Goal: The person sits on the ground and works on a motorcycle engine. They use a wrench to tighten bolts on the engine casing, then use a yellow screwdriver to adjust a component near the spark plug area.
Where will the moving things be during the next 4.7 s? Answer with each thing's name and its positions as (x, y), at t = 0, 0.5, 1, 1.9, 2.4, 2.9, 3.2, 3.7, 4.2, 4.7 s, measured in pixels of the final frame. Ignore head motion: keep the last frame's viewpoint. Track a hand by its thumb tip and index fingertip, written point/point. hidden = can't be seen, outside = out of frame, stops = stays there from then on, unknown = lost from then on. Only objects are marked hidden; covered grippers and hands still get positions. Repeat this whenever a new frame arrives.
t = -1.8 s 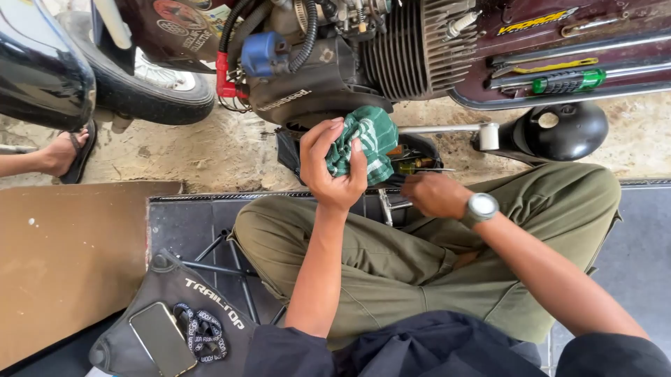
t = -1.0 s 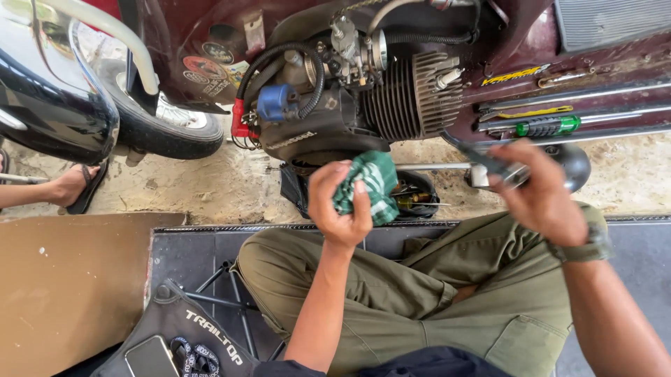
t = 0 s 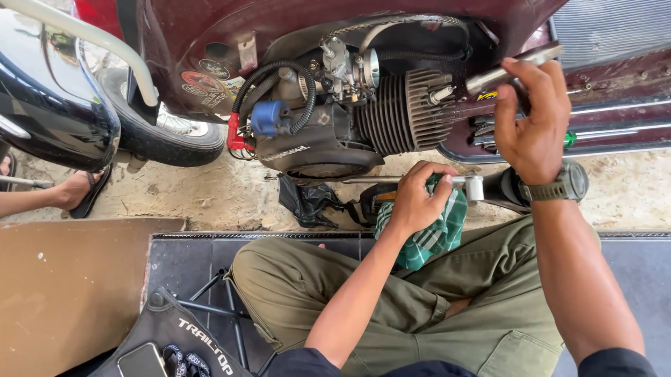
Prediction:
green plaid cloth: (432, 228) (456, 214) (475, 206) (493, 203) (490, 217) (482, 234) (479, 238) (471, 240) (467, 240) (483, 236)
three-way metal socket wrench: (507, 73) (492, 77) (466, 86) (465, 94) (464, 114) (469, 125) (467, 126) (464, 126) (463, 124) (491, 109)
left hand: (447, 179)/(454, 175) (483, 152)/(484, 137) (494, 138)/(481, 112) (491, 133)/(500, 123) (479, 137)/(504, 173) (474, 139)/(502, 183) (472, 140)/(499, 186) (470, 141)/(496, 188) (469, 142)/(488, 188) (508, 162)/(509, 196)
right hand: (504, 83)/(507, 63) (495, 84)/(524, 43) (466, 94)/(474, 53) (454, 98)/(469, 78) (454, 69)/(475, 94) (460, 66)/(479, 94) (460, 65)/(477, 94) (460, 64)/(476, 93) (453, 63)/(469, 91) (500, 73)/(504, 80)

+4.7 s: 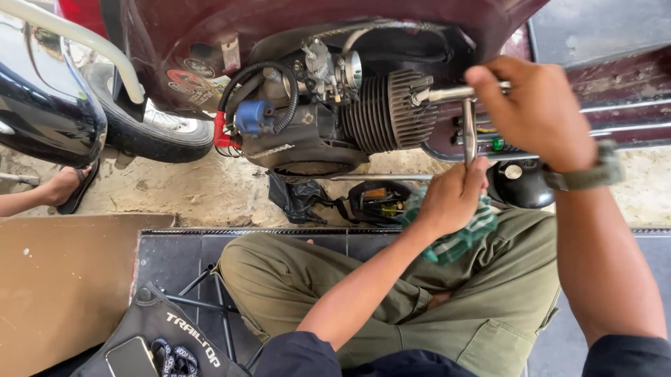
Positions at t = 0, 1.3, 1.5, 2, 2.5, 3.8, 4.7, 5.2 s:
green plaid cloth: (459, 230) (330, 235) (309, 221) (308, 219) (320, 222) (346, 203) (393, 206) (389, 205)
three-way metal socket wrench: (467, 108) (445, 188) (406, 204) (378, 200) (374, 205) (417, 208) stops
small yellow-handled brush: hidden (496, 131) (496, 131) (496, 131) (496, 131) (480, 123) (449, 152) (451, 142)
left hand: (482, 160)/(484, 192) (326, 194)/(336, 193) (263, 196)/(291, 198) (252, 209)/(281, 206) (287, 199)/(304, 201) (401, 215)/(402, 206) (402, 208)/(391, 185) (363, 209)/(368, 197)
right hand: (472, 74)/(478, 80) (439, 193)/(447, 194) (429, 212)/(436, 208) (395, 202)/(400, 204) (388, 209)/(387, 206) (493, 126)/(499, 120) (453, 148)/(456, 149) (458, 139)/(459, 140)

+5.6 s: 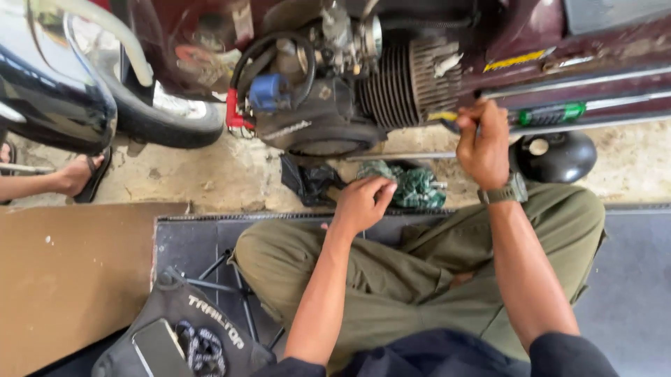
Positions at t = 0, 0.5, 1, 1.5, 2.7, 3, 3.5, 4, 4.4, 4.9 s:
small yellow-handled brush: (455, 118) (461, 125) (469, 115) (476, 118) (477, 109) (470, 110) (474, 109) (472, 106) (484, 104) (477, 103)
right hand: (461, 115)/(465, 120) (468, 115)/(483, 118) (473, 107)/(479, 109) (486, 117)/(486, 123) (491, 110)/(490, 113) (484, 108)/(483, 114) (495, 111)/(491, 117) (486, 106)/(482, 112) (493, 108)/(492, 117) (488, 106)/(484, 114)

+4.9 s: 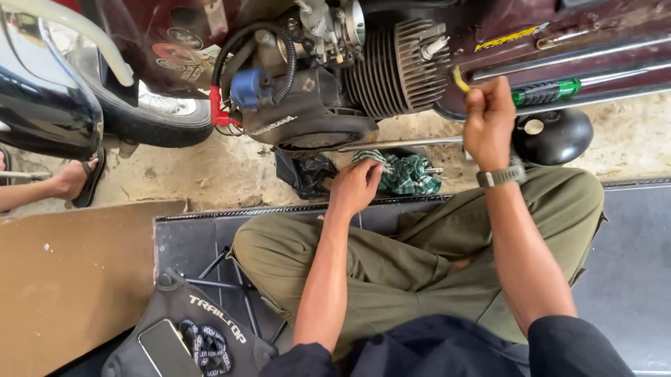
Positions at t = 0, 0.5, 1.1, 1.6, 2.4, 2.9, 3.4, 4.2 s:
small yellow-handled brush: (464, 86) (468, 95) (473, 99) (457, 107) (462, 102) (455, 101) (461, 104) (445, 107)
right hand: (480, 87)/(476, 96) (484, 98)/(484, 110) (490, 101)/(489, 107) (470, 104)/(469, 107) (476, 106)/(474, 107) (470, 98)/(467, 102) (477, 102)/(475, 106) (460, 106)/(457, 109)

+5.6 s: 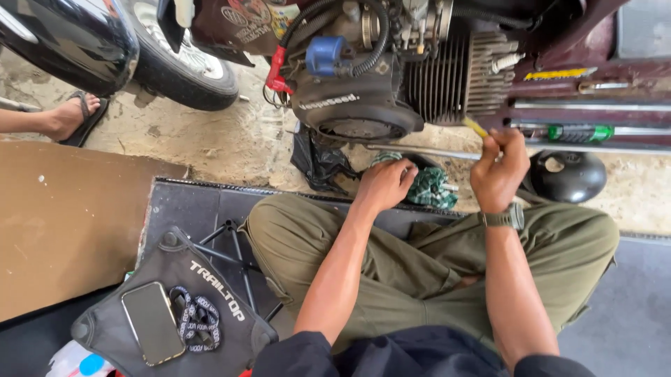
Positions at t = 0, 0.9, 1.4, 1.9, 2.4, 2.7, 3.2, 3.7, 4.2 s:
small yellow-handled brush: (480, 131) (498, 130) (509, 124) (518, 127) (503, 128) (462, 110) (428, 76) (441, 81) (427, 71)
right hand: (495, 132)/(494, 137) (515, 138)/(512, 144) (525, 135)/(519, 139) (531, 139)/(525, 144) (506, 138)/(509, 138) (471, 119)/(474, 114) (444, 88)/(444, 84) (459, 98)/(457, 94) (445, 85)/(448, 83)

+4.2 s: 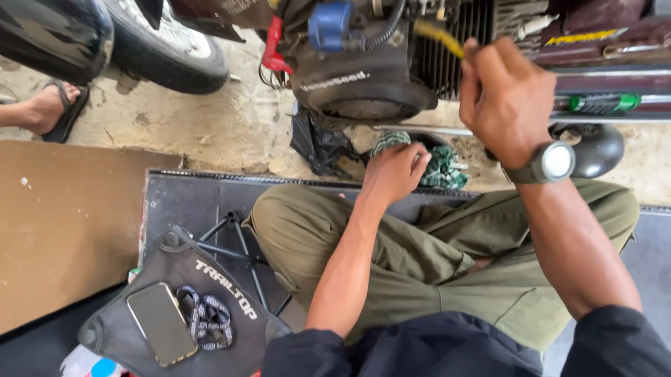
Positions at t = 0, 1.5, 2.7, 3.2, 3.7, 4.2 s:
left hand: (425, 157)/(425, 156) (351, 129)/(366, 119) (360, 131)/(378, 127) stops
right hand: (469, 58)/(472, 56) (474, 58)/(481, 66) (475, 57)/(490, 62) (471, 43)/(493, 58) (465, 48)/(487, 63) (474, 48)/(488, 55)

